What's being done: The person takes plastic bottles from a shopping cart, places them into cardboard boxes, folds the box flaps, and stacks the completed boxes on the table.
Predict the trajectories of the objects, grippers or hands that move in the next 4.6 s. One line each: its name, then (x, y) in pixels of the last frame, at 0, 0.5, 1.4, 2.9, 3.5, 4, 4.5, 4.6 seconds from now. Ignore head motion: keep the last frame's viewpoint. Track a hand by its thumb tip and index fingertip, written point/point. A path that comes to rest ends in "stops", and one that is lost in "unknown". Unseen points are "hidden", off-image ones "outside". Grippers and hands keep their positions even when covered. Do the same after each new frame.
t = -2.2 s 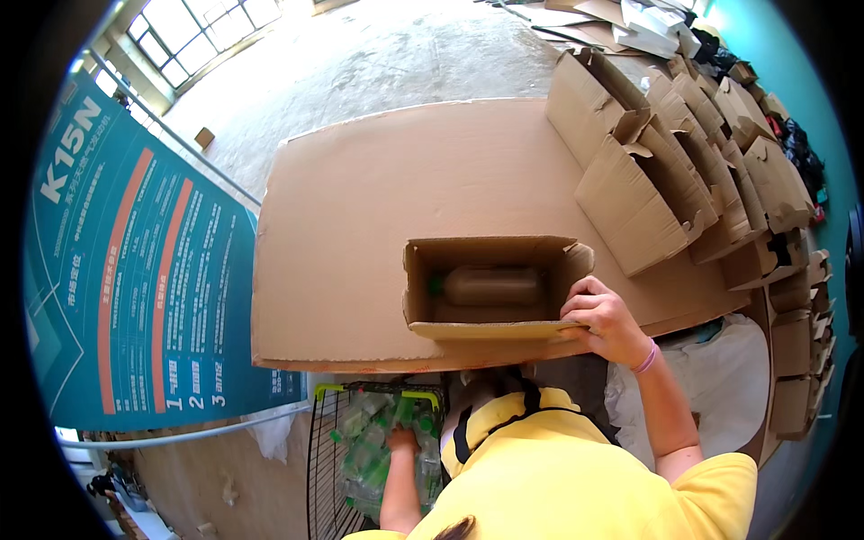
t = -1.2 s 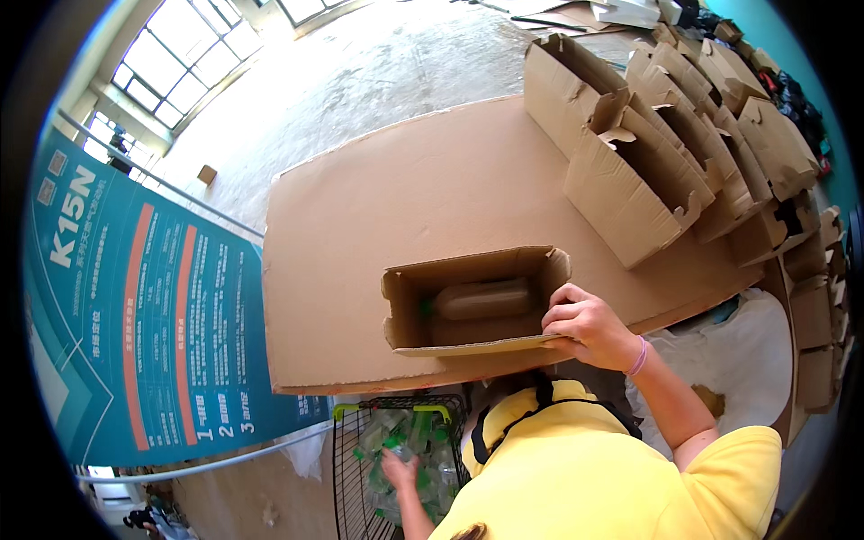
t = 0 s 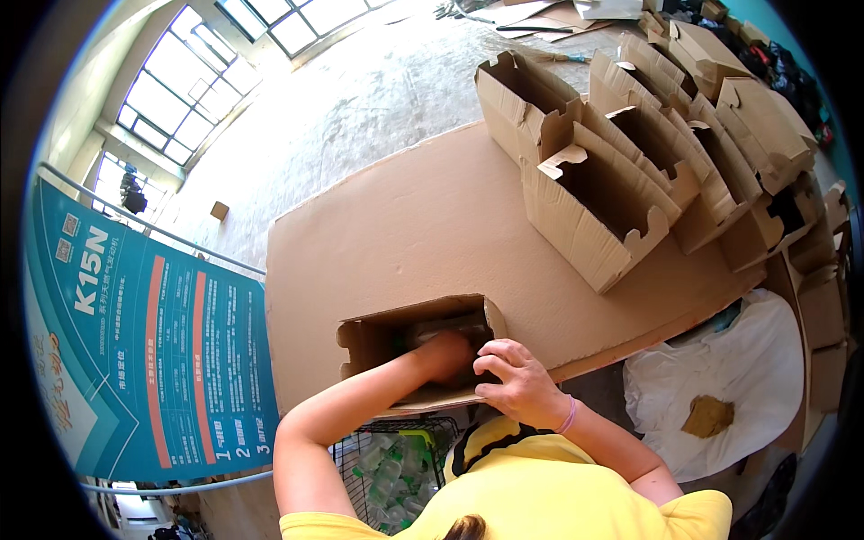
brown cardboard box: (419, 348) (416, 356) (416, 346) (426, 343) (349, 340) (286, 283) (266, 236) (265, 235)
left hand: (461, 374)/(462, 364) (471, 369)/(469, 370) (388, 383)/(371, 357) (424, 393)/(402, 339) (411, 371)/(356, 355) (331, 297)/(300, 293) (280, 245)/(259, 238) (277, 246)/(257, 237)
right hand: (484, 397)/(490, 393) (488, 397)/(487, 394) (482, 359)/(481, 337) (491, 325)/(496, 307) (376, 314)/(384, 281) (366, 345)/(361, 315) (489, 355)/(475, 325) (487, 355)/(474, 325)

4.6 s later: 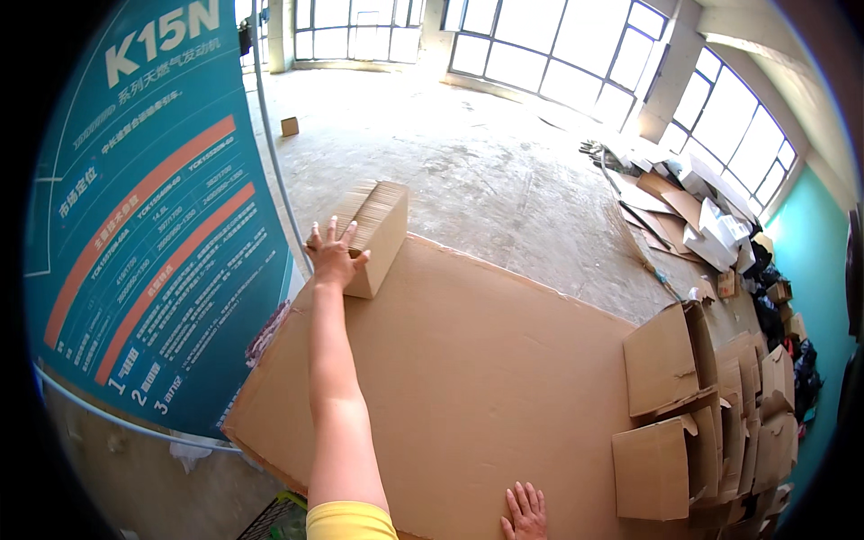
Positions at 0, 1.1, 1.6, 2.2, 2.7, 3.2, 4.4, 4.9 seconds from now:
brown cardboard box: (659, 468) (659, 468) (606, 480) (529, 501) (522, 513) (532, 514) (517, 507) (517, 502)
clear plastic bottle with green cap: hidden hidden hidden (340, 535) (287, 539) outside (501, 489) (501, 489)
left hand: (367, 256)/(353, 224) (391, 494)/(380, 471) (290, 530)/(290, 524) outside (289, 533)/(267, 520) outside/(587, 537) (357, 514)/(360, 505) outside/(349, 533)
right hand: (502, 518)/(510, 490) (656, 489)/(694, 467) (610, 534)/(614, 530) outside outside outside outside outside

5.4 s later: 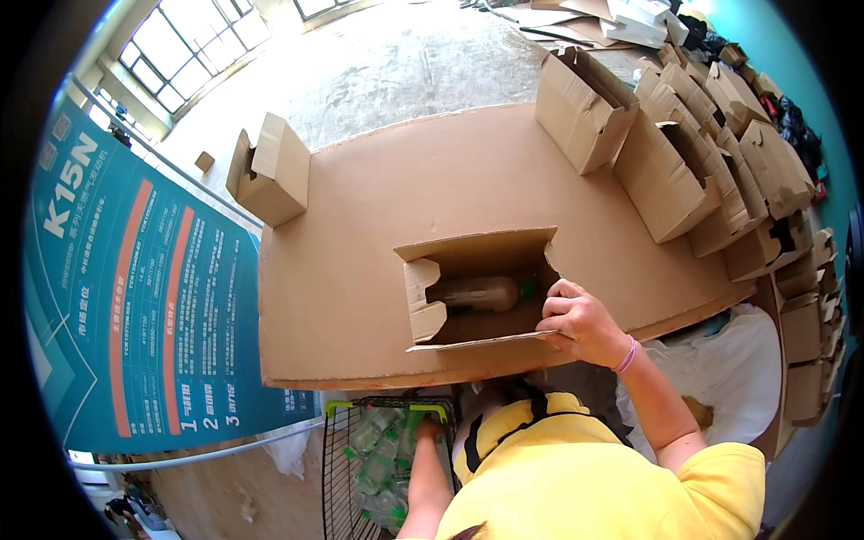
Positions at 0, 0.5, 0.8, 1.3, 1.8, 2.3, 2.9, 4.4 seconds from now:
brown cardboard box: (478, 290) (495, 282) (511, 281) (577, 271) (578, 268) (569, 269) (509, 288) (365, 296)
clear plastic bottle with green cap: hidden (401, 452) (331, 437) (463, 252) (464, 332) hidden hidden hidden
left hand: (449, 425)/(428, 413) (391, 475)/(394, 468) (374, 485)/(352, 435) (486, 293)/(461, 243) (475, 350)/(479, 325) (489, 319)/(487, 303) (422, 318)/(401, 302) (458, 344)/(421, 321)
right hand: (547, 338)/(544, 334) (541, 342)/(540, 337) (541, 341)/(543, 337) (535, 344)/(532, 337) (532, 352)/(529, 348) (539, 341)/(537, 339) (537, 307)/(548, 266) (443, 281)/(430, 281)

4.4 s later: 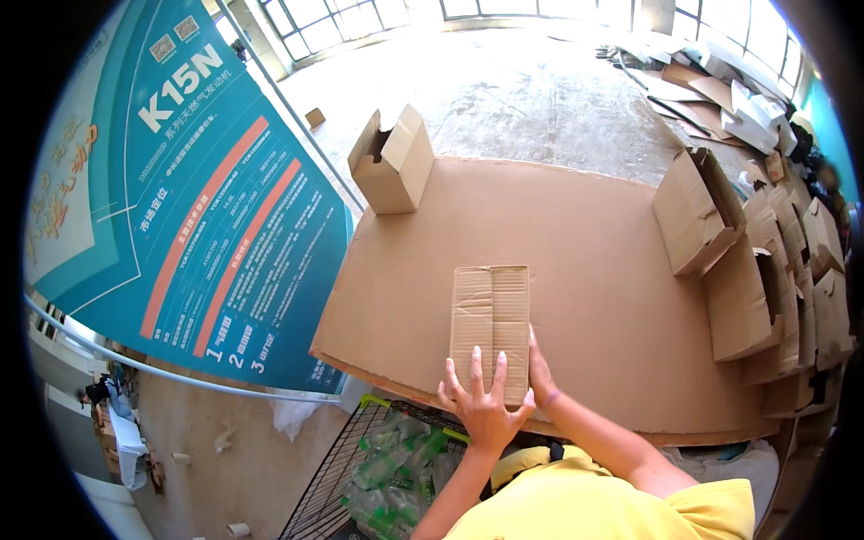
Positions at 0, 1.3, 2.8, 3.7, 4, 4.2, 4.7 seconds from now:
brown cardboard box: (490, 331) (446, 158) stops
brown cardboard box: (698, 209) (698, 209) (609, 315) (574, 370) stops
clear plastic bottle with green cap: hidden hidden hidden (389, 455) (370, 442) (348, 415) (581, 375)
left hand: (524, 392)/(502, 359) (457, 176)/(453, 154) (419, 480)/(396, 471) (390, 478)/(367, 457) (382, 457)/(367, 438) (368, 441)/(347, 380) (551, 395)/(577, 351)
right hand: (529, 329)/(514, 323) (556, 423)/(553, 398) (643, 382)/(642, 379) (629, 431)/(621, 426) (627, 435)/(620, 423) (625, 432)/(619, 426) (611, 433)/(611, 432)

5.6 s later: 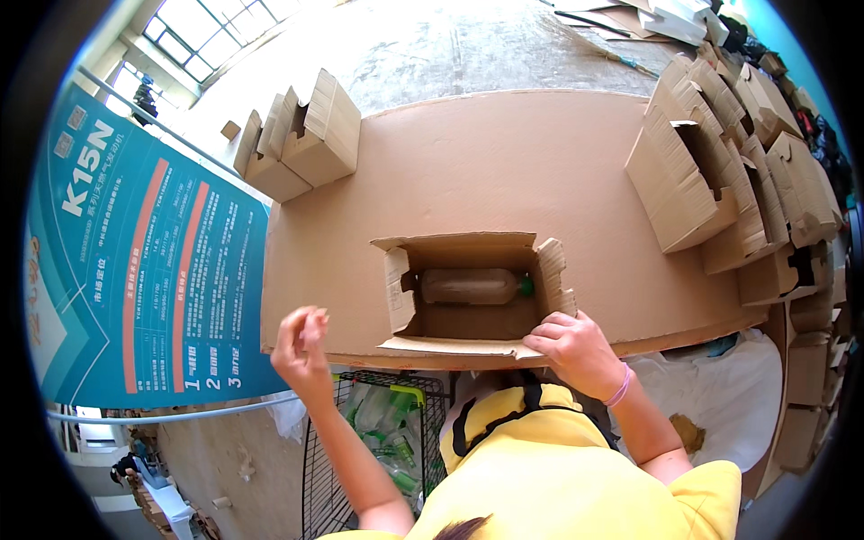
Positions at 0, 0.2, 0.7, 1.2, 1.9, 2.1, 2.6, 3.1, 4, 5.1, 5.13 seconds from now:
clear plastic bottle with green cap: hidden hidden hidden hidden (363, 406) (340, 430) (377, 288) (486, 313) (464, 327) hidden hidden
left hand: (312, 319)/(313, 310) (383, 401)/(372, 391) (404, 394)/(385, 380) (388, 399)/(374, 387) (377, 414)/(351, 407) (333, 422)/(319, 418) (430, 323)/(390, 244) (475, 332)/(492, 297) (421, 347)/(401, 299) (448, 367)/(432, 302) (454, 370)/(436, 308)
right hand: (544, 350)/(532, 345) (549, 348)/(532, 343) (552, 351)/(535, 342) (549, 353)/(534, 342) (544, 353)/(528, 344) (543, 355)/(527, 346) (540, 353)/(527, 344) (530, 359)/(520, 349) (553, 348)/(574, 304) (539, 250)/(526, 241) (530, 236)/(516, 230)

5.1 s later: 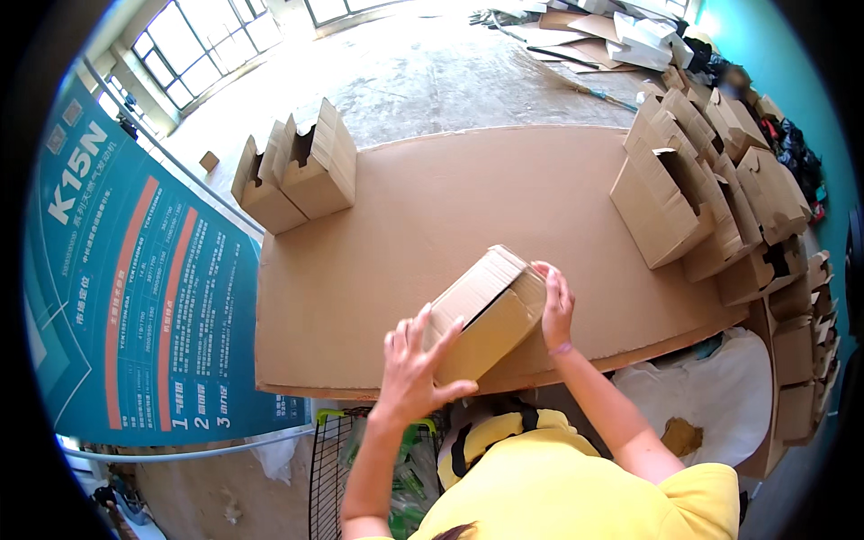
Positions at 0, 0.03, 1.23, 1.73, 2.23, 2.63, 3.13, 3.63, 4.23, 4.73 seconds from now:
brown cardboard box: (483, 313) (479, 314) (389, 171) (379, 147) (380, 141) (380, 145) stops
brown cardboard box: (661, 204) (661, 204) (661, 204) (661, 204) (661, 204) (661, 204) (661, 204) (661, 204) (559, 251) (485, 337)
left hand: (478, 385)/(460, 323) (483, 389)/(464, 329) (406, 190)/(388, 174) (392, 155)/(378, 142) (411, 163)/(397, 138) (400, 163)/(392, 138) (418, 221)/(409, 192) (293, 402)/(284, 399) (420, 471)/(390, 466) (430, 470)/(400, 474)
right hand: (551, 272)/(537, 265) (542, 261)/(527, 256) (516, 348)/(507, 323) (517, 347)/(507, 325) (515, 342)/(504, 320) (516, 344)/(506, 323) (504, 339)/(495, 316) (660, 222)/(680, 192) (591, 306)/(593, 303) (540, 384)/(533, 379)

